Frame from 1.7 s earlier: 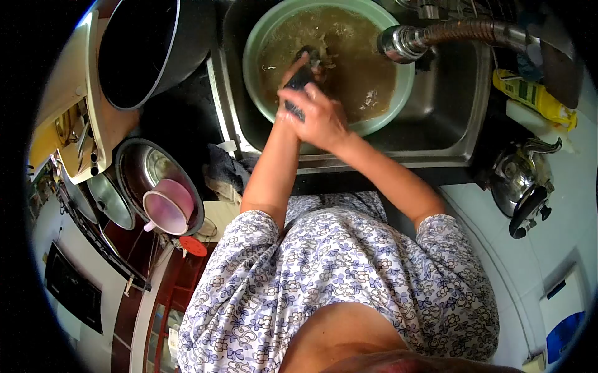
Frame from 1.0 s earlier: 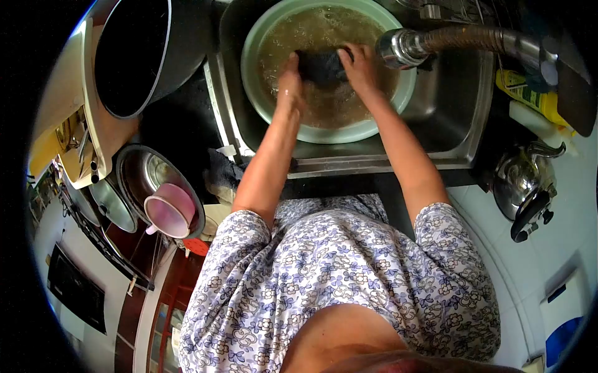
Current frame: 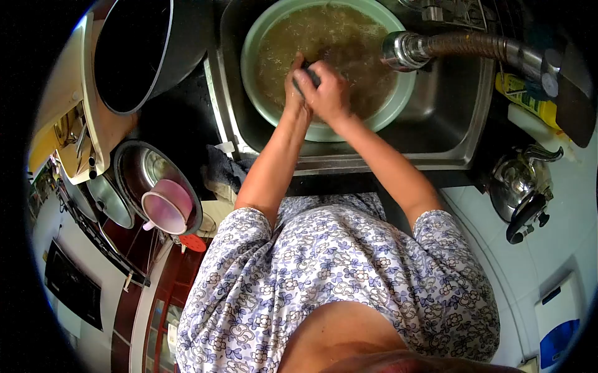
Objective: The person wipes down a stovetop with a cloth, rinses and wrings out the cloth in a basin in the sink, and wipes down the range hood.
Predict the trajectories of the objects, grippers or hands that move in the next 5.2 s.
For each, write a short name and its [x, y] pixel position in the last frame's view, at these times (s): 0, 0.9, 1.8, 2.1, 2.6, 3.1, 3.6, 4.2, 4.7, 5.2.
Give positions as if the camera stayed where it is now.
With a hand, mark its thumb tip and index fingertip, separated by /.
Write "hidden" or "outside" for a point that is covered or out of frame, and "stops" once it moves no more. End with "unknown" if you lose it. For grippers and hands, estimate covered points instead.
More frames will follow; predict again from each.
dark gray cleaning cloth: [306, 76] [301, 79] [311, 74] [311, 74] [320, 79] [318, 70] [331, 61] [360, 72] [339, 55] [327, 79]
left hand: [297, 57]/[309, 62] [297, 59]/[308, 55] [293, 66]/[292, 65] [291, 64]/[309, 65] [365, 90]/[369, 82] [283, 55]/[286, 52] [301, 62]/[317, 63] [380, 89]/[355, 63] [298, 66]/[305, 65] [309, 53]/[330, 58]
right hand: [298, 74]/[309, 70] [281, 105]/[289, 90] [330, 73]/[331, 50] [323, 79]/[313, 62] [332, 63]/[320, 58] [341, 74]/[337, 65] [346, 56]/[339, 53] [372, 48]/[350, 43] [349, 58]/[361, 47] [313, 93]/[322, 68]

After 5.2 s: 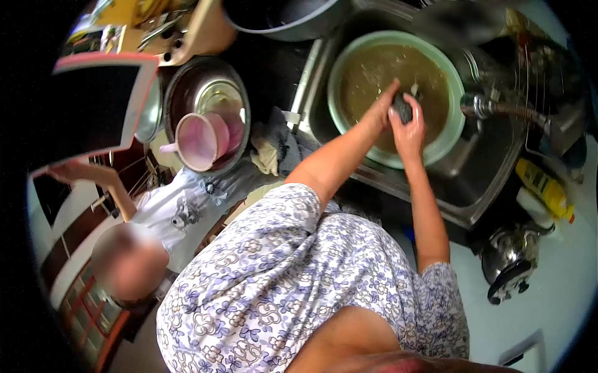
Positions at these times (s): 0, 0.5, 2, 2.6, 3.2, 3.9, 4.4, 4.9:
dark gray cleaning cloth: [402, 107] [411, 104] [408, 109] [412, 125] [420, 129] [395, 104] [383, 109] [394, 112]
left hand: [395, 82]/[406, 94] [404, 75]/[415, 89] [401, 86]/[414, 89] [404, 83]/[418, 101] [424, 113]/[423, 122] [367, 90]/[359, 81] [388, 88]/[393, 87] [397, 91]/[404, 98]
right hand: [392, 111]/[406, 96] [407, 101]/[409, 90] [406, 100]/[417, 85] [393, 133]/[412, 106] [435, 108]/[420, 108] [411, 120]/[430, 106] [370, 118]/[371, 107] [409, 95]/[411, 99]

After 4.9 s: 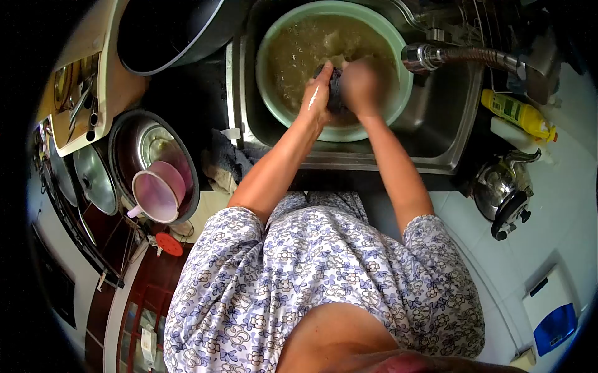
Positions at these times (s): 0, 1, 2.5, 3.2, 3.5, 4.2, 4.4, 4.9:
dark gray cleaning cloth: [334, 88] [314, 94] [340, 91] [345, 85] [338, 91] [373, 94] [372, 84] [366, 80]
left hand: [329, 65]/[339, 69] [310, 66]/[322, 67] [330, 67]/[345, 70] [324, 74]/[339, 84] [332, 64]/[342, 73] [386, 123]/[385, 83] [374, 118]/[376, 94] [365, 93]/[359, 50]
right hand: [343, 65]/[347, 67] [295, 100]/[305, 82] [343, 64]/[342, 67] [339, 88]/[341, 73] [339, 132]/[333, 121] [371, 85]/[354, 68] [360, 87]/[352, 62] [364, 63]/[361, 54]

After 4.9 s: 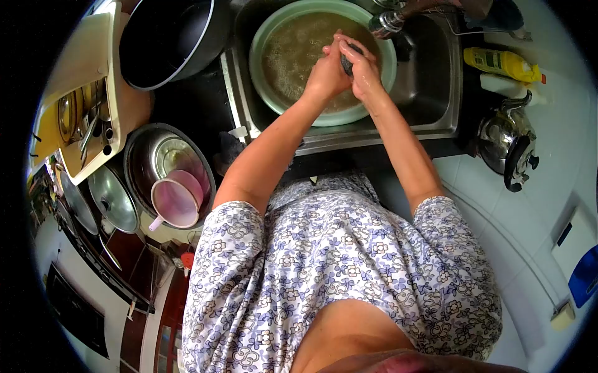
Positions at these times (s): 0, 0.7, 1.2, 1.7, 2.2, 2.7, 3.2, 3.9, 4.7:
dark gray cleaning cloth: [349, 60] [341, 76] [300, 54] [292, 70] [297, 80] [278, 124] [278, 124] [220, 260] [362, 170]
left hand: [351, 71]/[337, 35] [338, 75]/[335, 64] [321, 77]/[297, 42] [298, 86]/[284, 64] [264, 99]/[259, 103] [247, 102]/[261, 85] [257, 122]/[248, 114] [233, 203]/[250, 141] [344, 173]/[348, 135]
right hand: [342, 44]/[338, 37] [352, 51]/[339, 56] [360, 34]/[334, 33] [300, 62]/[300, 55] [347, 51]/[332, 45] [280, 141]/[276, 90] [317, 73]/[306, 73] [183, 315]/[166, 277] [337, 143]/[328, 117]

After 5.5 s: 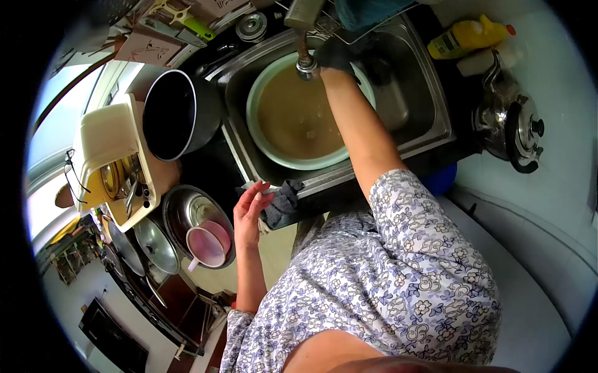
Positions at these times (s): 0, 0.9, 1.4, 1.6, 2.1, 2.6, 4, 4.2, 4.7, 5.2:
dark gray cleaning cloth: [335, 54] [344, 55] [347, 56] [347, 65] [345, 63] [346, 60] [334, 38] [333, 43] [342, 55] [346, 42]
left hand: [258, 194]/[260, 182] [256, 189]/[259, 182] [256, 184]/[260, 178] [260, 179]/[264, 173] [257, 180]/[260, 174] [258, 175]/[262, 169] [246, 177]/[251, 173] [246, 180]/[250, 176] [258, 177]/[262, 173] [257, 174]/[261, 169]
right hand: [333, 36]/[337, 30] [333, 29]/[341, 22] [338, 34]/[349, 25] [336, 42]/[344, 34] [337, 41]/[337, 36] [342, 35]/[342, 34] [312, 44]/[316, 40] [320, 59]/[322, 53] [349, 38]/[351, 33] [346, 10]/[358, 23]

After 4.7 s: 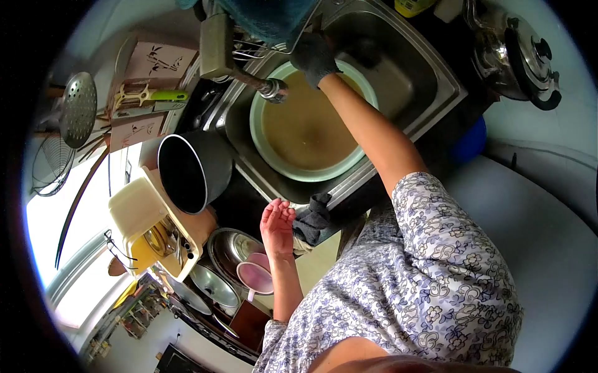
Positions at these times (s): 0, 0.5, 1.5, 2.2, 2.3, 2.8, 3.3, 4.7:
dark gray cleaning cloth: [313, 56] [308, 43] [312, 35] [337, 94] [348, 87] [295, 176] [286, 190] outside
left hand: [275, 206]/[278, 201] [271, 204]/[274, 198] [269, 205]/[274, 200] [274, 209]/[277, 203] [273, 216]/[275, 209] [264, 223]/[276, 201] [240, 218]/[248, 209] outside
right hand: [311, 37]/[310, 32] [289, 13]/[310, 19] [263, 6]/[276, 5] [317, 88]/[329, 83] [326, 72]/[337, 71] [284, 184]/[270, 174] [280, 149]/[278, 156] outside/[236, 368]

